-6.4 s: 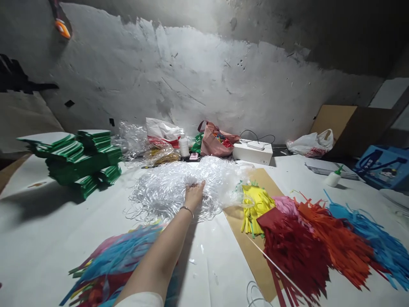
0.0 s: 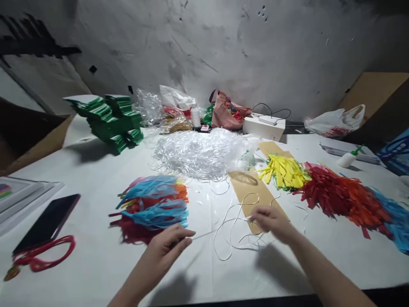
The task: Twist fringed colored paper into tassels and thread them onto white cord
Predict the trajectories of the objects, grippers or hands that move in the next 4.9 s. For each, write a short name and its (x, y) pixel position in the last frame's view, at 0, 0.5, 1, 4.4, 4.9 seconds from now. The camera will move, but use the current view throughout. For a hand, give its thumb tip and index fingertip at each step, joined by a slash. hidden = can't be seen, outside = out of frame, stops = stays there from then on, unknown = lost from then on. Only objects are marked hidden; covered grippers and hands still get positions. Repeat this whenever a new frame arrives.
length of white cord: (233, 229) (240, 233) (247, 235) hidden hidden
pile of multicolored tassels: (150, 207) (150, 207) (150, 207) (112, 226) (101, 226)
pink paper tassel: hidden hidden hidden (126, 200) (117, 198)
left hand: (191, 240)/(195, 242) (202, 255)/(205, 263) (182, 263)/(182, 277) (137, 218)/(140, 201) (105, 217)/(120, 204)
right hand: (251, 213)/(249, 222) (242, 239)/(236, 218) (191, 267)/(189, 264) unknown

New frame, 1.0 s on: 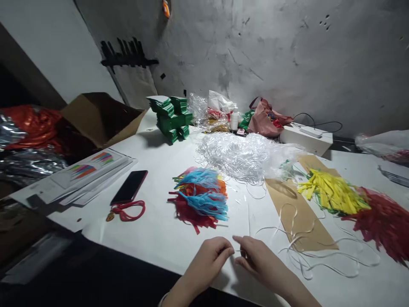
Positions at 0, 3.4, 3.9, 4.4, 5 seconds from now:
length of white cord: (297, 243) hidden hidden (292, 230) (311, 236)
pile of multicolored tassels: (198, 198) (170, 200) (165, 197) (161, 198) (161, 198)
green paper tassel: hidden (207, 191) (207, 191) (217, 193) (240, 224)
left hand: (232, 248)/(231, 261) (189, 199)/(192, 185) (173, 191)/(181, 184) (218, 189)/(219, 187) (243, 226)/(245, 225)

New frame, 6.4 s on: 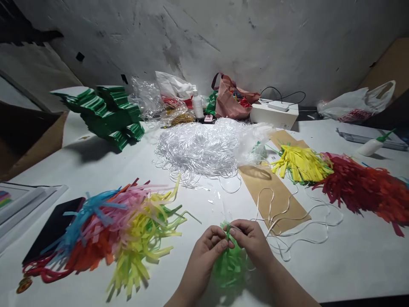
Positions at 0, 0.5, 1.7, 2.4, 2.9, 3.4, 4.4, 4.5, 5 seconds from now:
length of white cord: (284, 222) (285, 222) (284, 223) (285, 222) (285, 224) (255, 222) (266, 216) (266, 216) (274, 222)
green paper tassel: (229, 260) (230, 260) (226, 261) (227, 264) (227, 268) (249, 256) (288, 233) stops
yellow paper tassel: hidden hidden hidden hidden hidden (133, 234) (139, 230) (136, 242) (180, 243)
left hand: (228, 239)/(224, 239) (228, 242)/(226, 237) (215, 238)/(211, 234) (220, 241)/(214, 238) (219, 233)/(219, 230) (184, 227)/(183, 229) (153, 179)/(151, 179) (152, 184)/(152, 183) (196, 215)/(201, 211)

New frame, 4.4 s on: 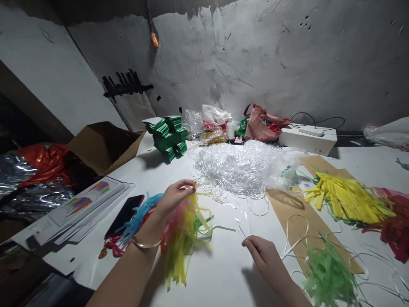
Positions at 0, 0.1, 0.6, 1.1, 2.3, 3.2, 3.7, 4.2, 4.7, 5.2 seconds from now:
length of white cord: (300, 246) (301, 246) (310, 253) (308, 258) (337, 251) (332, 254) (311, 252) (313, 251) (312, 248) (331, 246)
yellow paper tassel: (184, 229) (184, 237) (217, 248) (273, 236) (264, 291) (267, 306) (303, 305) (298, 299) stops
pink paper tassel: (174, 220) (174, 220) (174, 220) (174, 220) (174, 220) (174, 220) (174, 220) (210, 210) (231, 216) (280, 298)
left hand: (199, 188)/(196, 187) (200, 192)/(198, 190) (229, 227)/(233, 224) (204, 229)/(211, 226) (257, 258)/(252, 256) (262, 257)/(263, 257) (240, 239)/(237, 247) (224, 203)/(226, 207) (220, 208)/(217, 201) (268, 259)/(262, 260)
right hand: (246, 240)/(242, 249) (247, 238)/(242, 246) (236, 221)/(233, 221) (296, 226)/(290, 227) (276, 257)/(277, 278) (265, 265)/(267, 280) (299, 260)/(293, 243) (268, 239)/(262, 249) (277, 230)/(268, 236) (280, 246)/(275, 244)

